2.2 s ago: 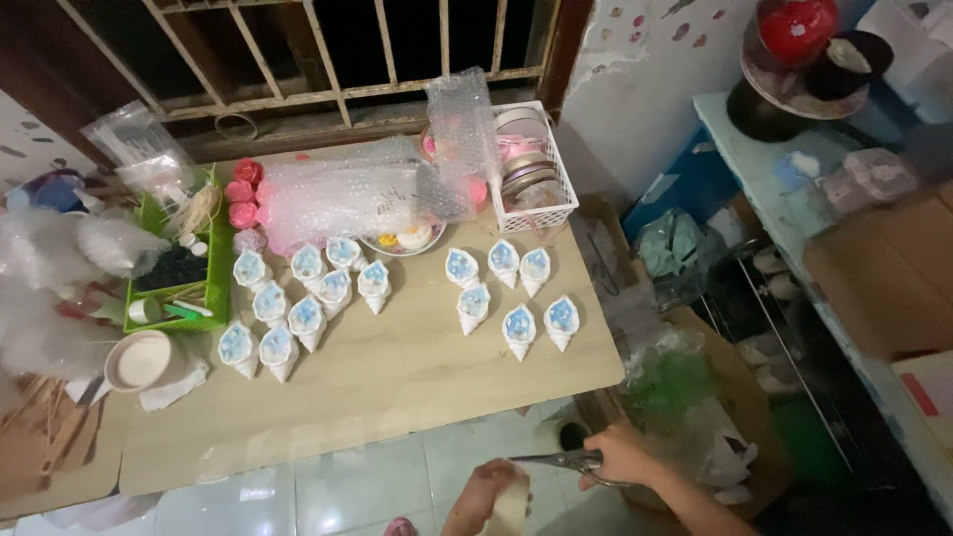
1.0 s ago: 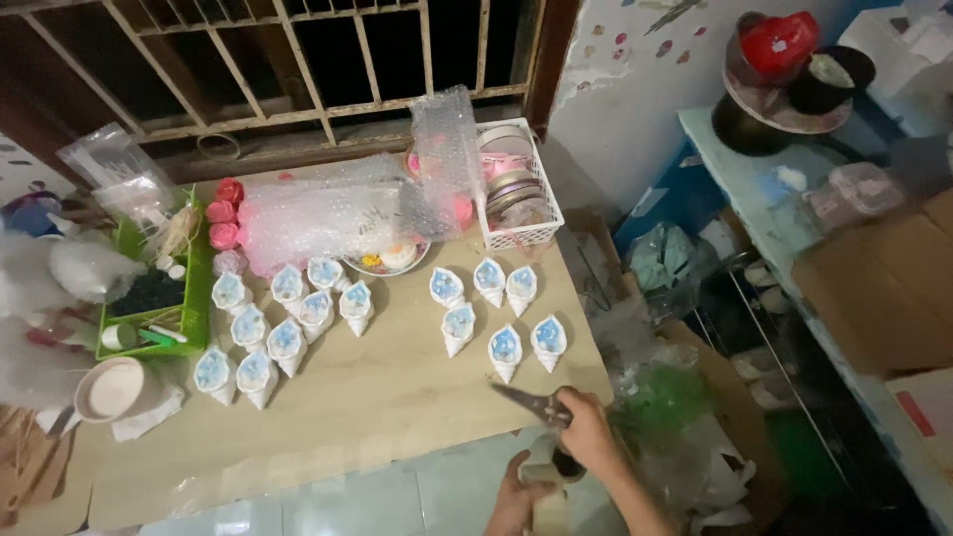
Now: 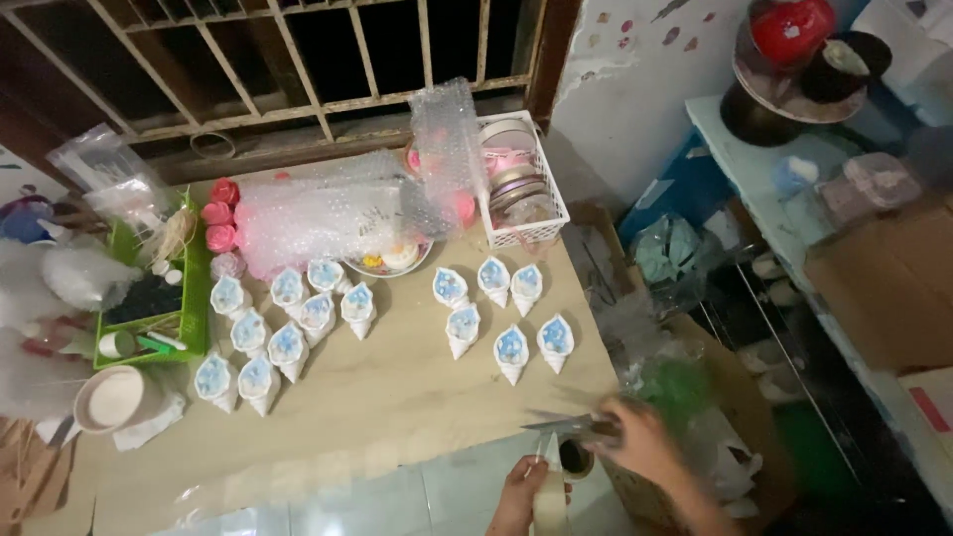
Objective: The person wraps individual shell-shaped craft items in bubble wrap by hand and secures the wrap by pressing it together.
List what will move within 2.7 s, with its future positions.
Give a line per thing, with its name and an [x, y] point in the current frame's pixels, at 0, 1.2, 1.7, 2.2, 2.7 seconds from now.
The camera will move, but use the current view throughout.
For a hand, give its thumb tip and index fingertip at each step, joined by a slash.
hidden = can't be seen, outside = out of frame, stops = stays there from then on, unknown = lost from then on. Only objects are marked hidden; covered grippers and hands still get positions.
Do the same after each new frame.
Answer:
metal scissors: [581, 426] [589, 475] [436, 405] [507, 379] [350, 364]
roll of clear tape: [549, 503] [531, 517] [436, 515] [244, 511] [68, 531]
left hand: [542, 464]/[547, 466] [536, 493]/[535, 494] unknown
right hand: [593, 449]/[601, 412] [617, 491]/[625, 483] [447, 418]/[460, 423] [511, 397]/[528, 391] [91, 464]/[115, 371]

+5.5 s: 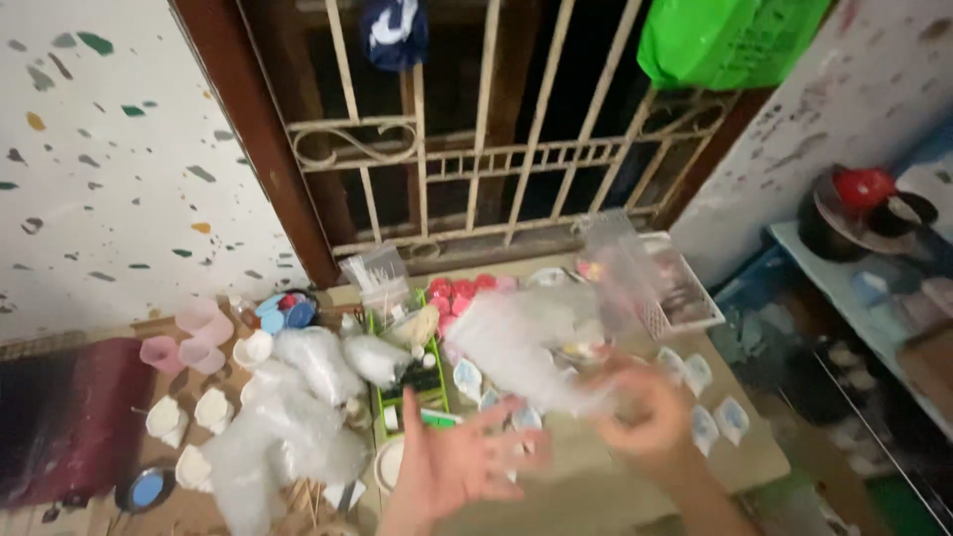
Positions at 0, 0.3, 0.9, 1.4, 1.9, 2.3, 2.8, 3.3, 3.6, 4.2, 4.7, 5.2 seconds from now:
bubble wrap sheet: [524, 354] [468, 425] [505, 426] [538, 427] [566, 422] [570, 451] [556, 507] [564, 509] [570, 496] [585, 484] [596, 503] [584, 464]
white and blue shell craft: [618, 418] [618, 418] [572, 394] [622, 444] [599, 476] [586, 472] [575, 463] [594, 471] [599, 465] [614, 504] [616, 535] [607, 497]
left hand: [406, 390]/[508, 420] [433, 463]/[459, 440] unknown
right hand: [589, 412]/[600, 388] [558, 494]/[556, 484] [570, 409]/[580, 394] [612, 486]/[622, 415] [599, 507]/[594, 439] [661, 436]/[662, 387] [620, 459]/[617, 435] [604, 529]/[598, 520] outside/[594, 504] outside/[603, 535] [619, 530]/[626, 518] [590, 487]/[610, 467]

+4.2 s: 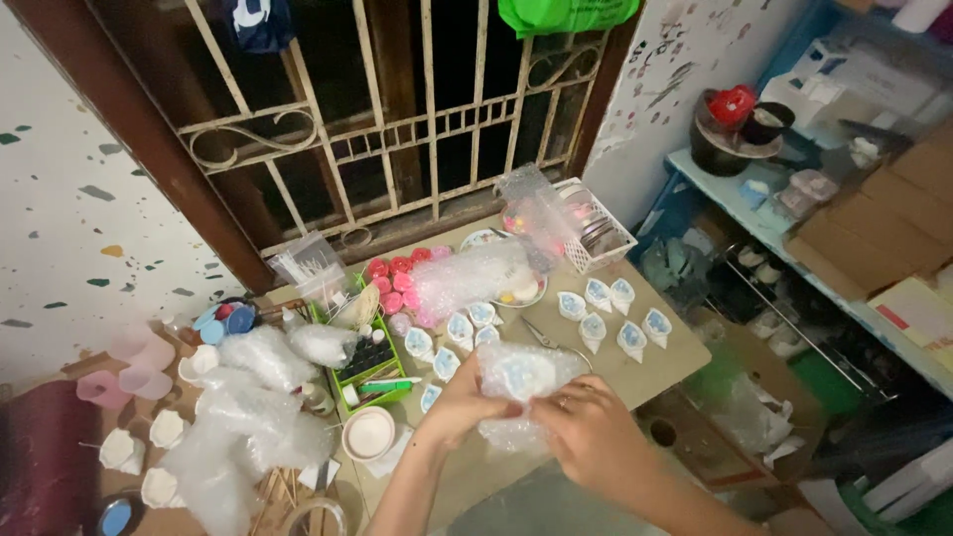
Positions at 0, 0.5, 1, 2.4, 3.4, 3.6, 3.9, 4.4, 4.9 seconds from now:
bubble wrap sheet: [524, 393] [535, 405] [523, 379] [491, 402] [502, 395] [502, 398] [499, 401] [513, 423] [518, 426]
white and blue shell craft: [524, 378] [528, 401] [525, 381] [493, 403] [498, 403] [498, 406] [494, 408] [509, 430] [511, 435]
left hand: [509, 411]/[514, 359] [510, 425]/[529, 368] [468, 373]/[483, 342] [463, 373]/[450, 353] [483, 381]/[454, 359] [485, 382]/[455, 361] [484, 383]/[454, 361] [492, 404]/[464, 358] [491, 406]/[476, 366]
right hand: [547, 436]/[533, 419] [548, 413]/[553, 403] [527, 393]/[542, 374] [554, 443]/[547, 419] [532, 411]/[543, 393] [519, 401]/[535, 378] [494, 413]/[534, 367] [537, 371]/[537, 363] [545, 383]/[529, 336]

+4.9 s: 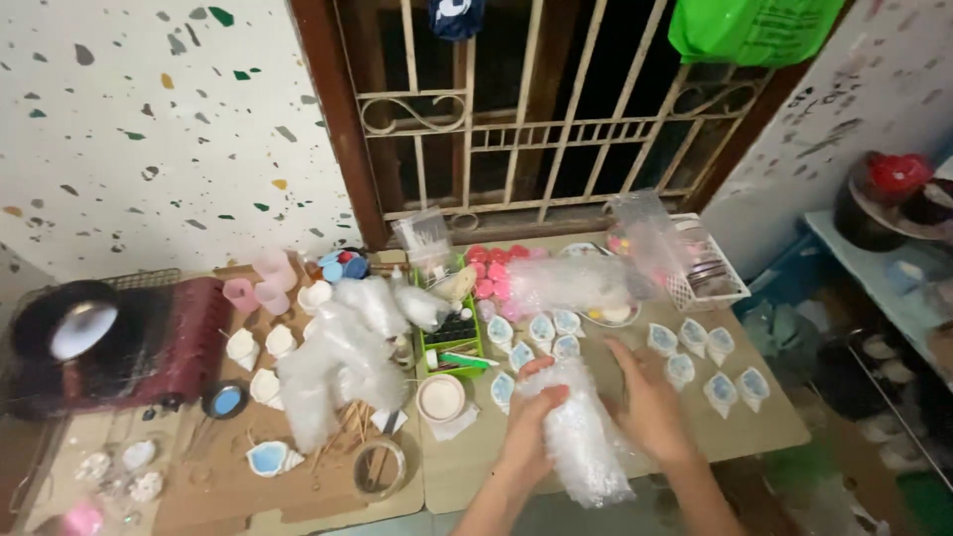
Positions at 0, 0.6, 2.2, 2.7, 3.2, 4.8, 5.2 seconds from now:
bubble wrap sheet: [578, 429] [457, 418] [355, 374] stops
white and blue shell craft: [578, 429] [461, 423] hidden hidden hidden hidden hidden
bubble wrap sheet: [569, 284] [569, 284] [557, 299] [606, 242] [670, 296] [447, 298] [456, 327]
left hand: [562, 398]/[552, 359] [476, 438]/[459, 434] unknown
right hand: [613, 395]/[607, 345] [473, 483]/[479, 405] [558, 286]/[551, 271] [629, 235]/[634, 227] [681, 277]/[681, 280] unknown

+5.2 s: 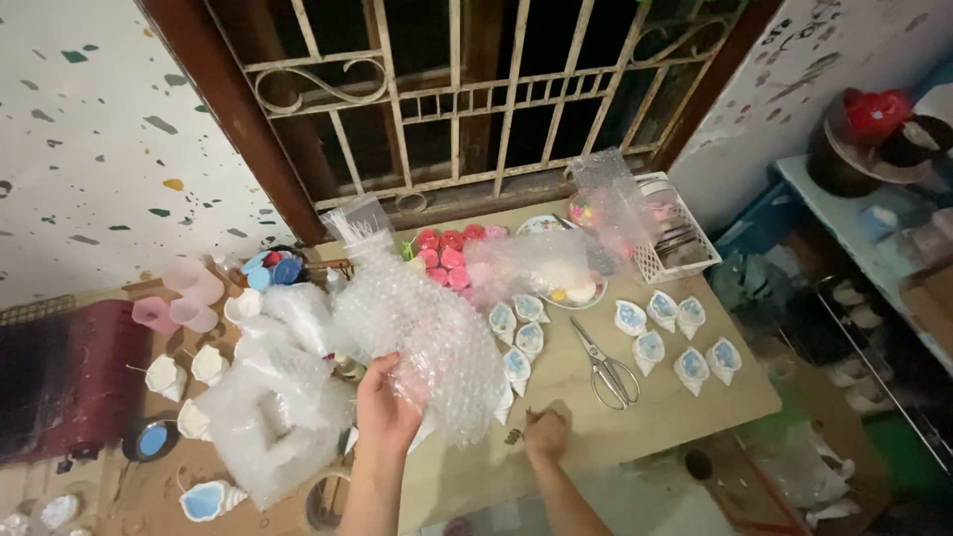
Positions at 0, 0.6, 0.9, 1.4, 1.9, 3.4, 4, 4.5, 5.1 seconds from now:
bubble wrap sheet: [420, 345] [460, 338] [539, 332] [596, 336] [621, 317] [479, 338] [503, 383] [514, 386] [519, 378]
white and blue shell craft: [503, 402] hidden hidden hidden hidden hidden [609, 354] [533, 403] [527, 390]
left hand: [394, 361]/[394, 356] [421, 355]/[428, 343] [500, 350]/[510, 317] [580, 366]/[567, 319] [585, 335]/[582, 323] [469, 377]/[474, 343] [468, 386]/[468, 381] [484, 392]/[486, 388] [485, 406]/[510, 356]
right hand: [529, 411]/[536, 424] [673, 417]/[671, 412] [850, 445]/[850, 466] [812, 382]/[818, 368] [840, 399]/[829, 392] [537, 403]/[548, 399] [605, 382]/[616, 334] [534, 441]/[521, 383] [613, 310]/[594, 295]

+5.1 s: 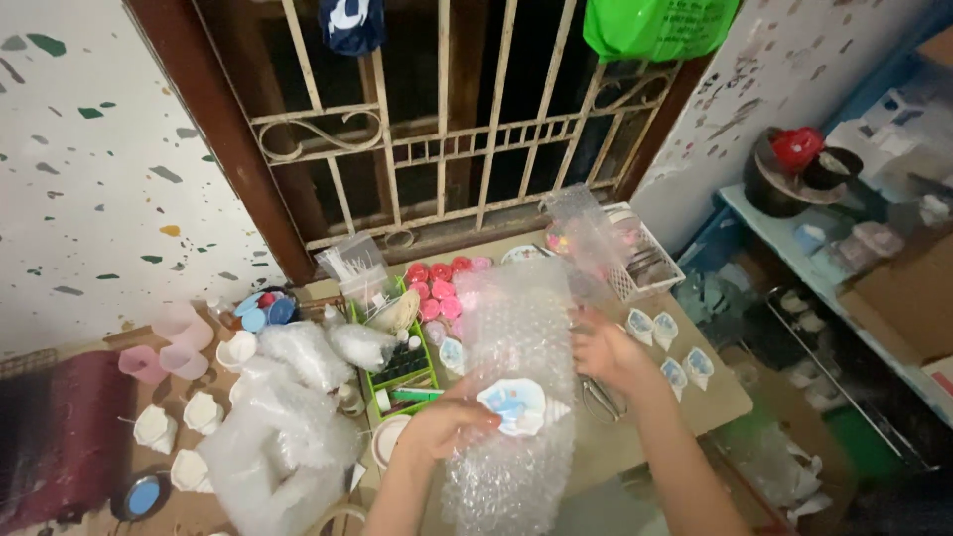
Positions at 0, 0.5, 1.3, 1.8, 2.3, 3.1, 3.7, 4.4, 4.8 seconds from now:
bubble wrap sheet: [511, 395] [495, 446] [511, 417] [533, 403] [535, 429] [528, 364] [489, 380] [495, 399] [495, 401]
white and blue shell craft: [518, 406] [508, 401] [519, 375] [525, 391] [535, 423] [528, 364] [492, 383] [498, 401] [498, 404]
left hand: [485, 423]/[502, 374] [489, 411]/[500, 396] [499, 400]/[506, 387] [502, 419]/[505, 366] [519, 442]/[537, 394] [528, 369]/[463, 337] [473, 364]/[465, 344] [480, 381]/[468, 359] [491, 390]/[451, 352]
right hand: [591, 325]/[572, 313] [542, 431]/[528, 422] [544, 446]/[518, 409] [563, 448]/[560, 432] [567, 428]/[569, 416] [544, 365]/[565, 357] [586, 486]/[592, 495] [553, 524]/[547, 531] [593, 460]/[586, 451]

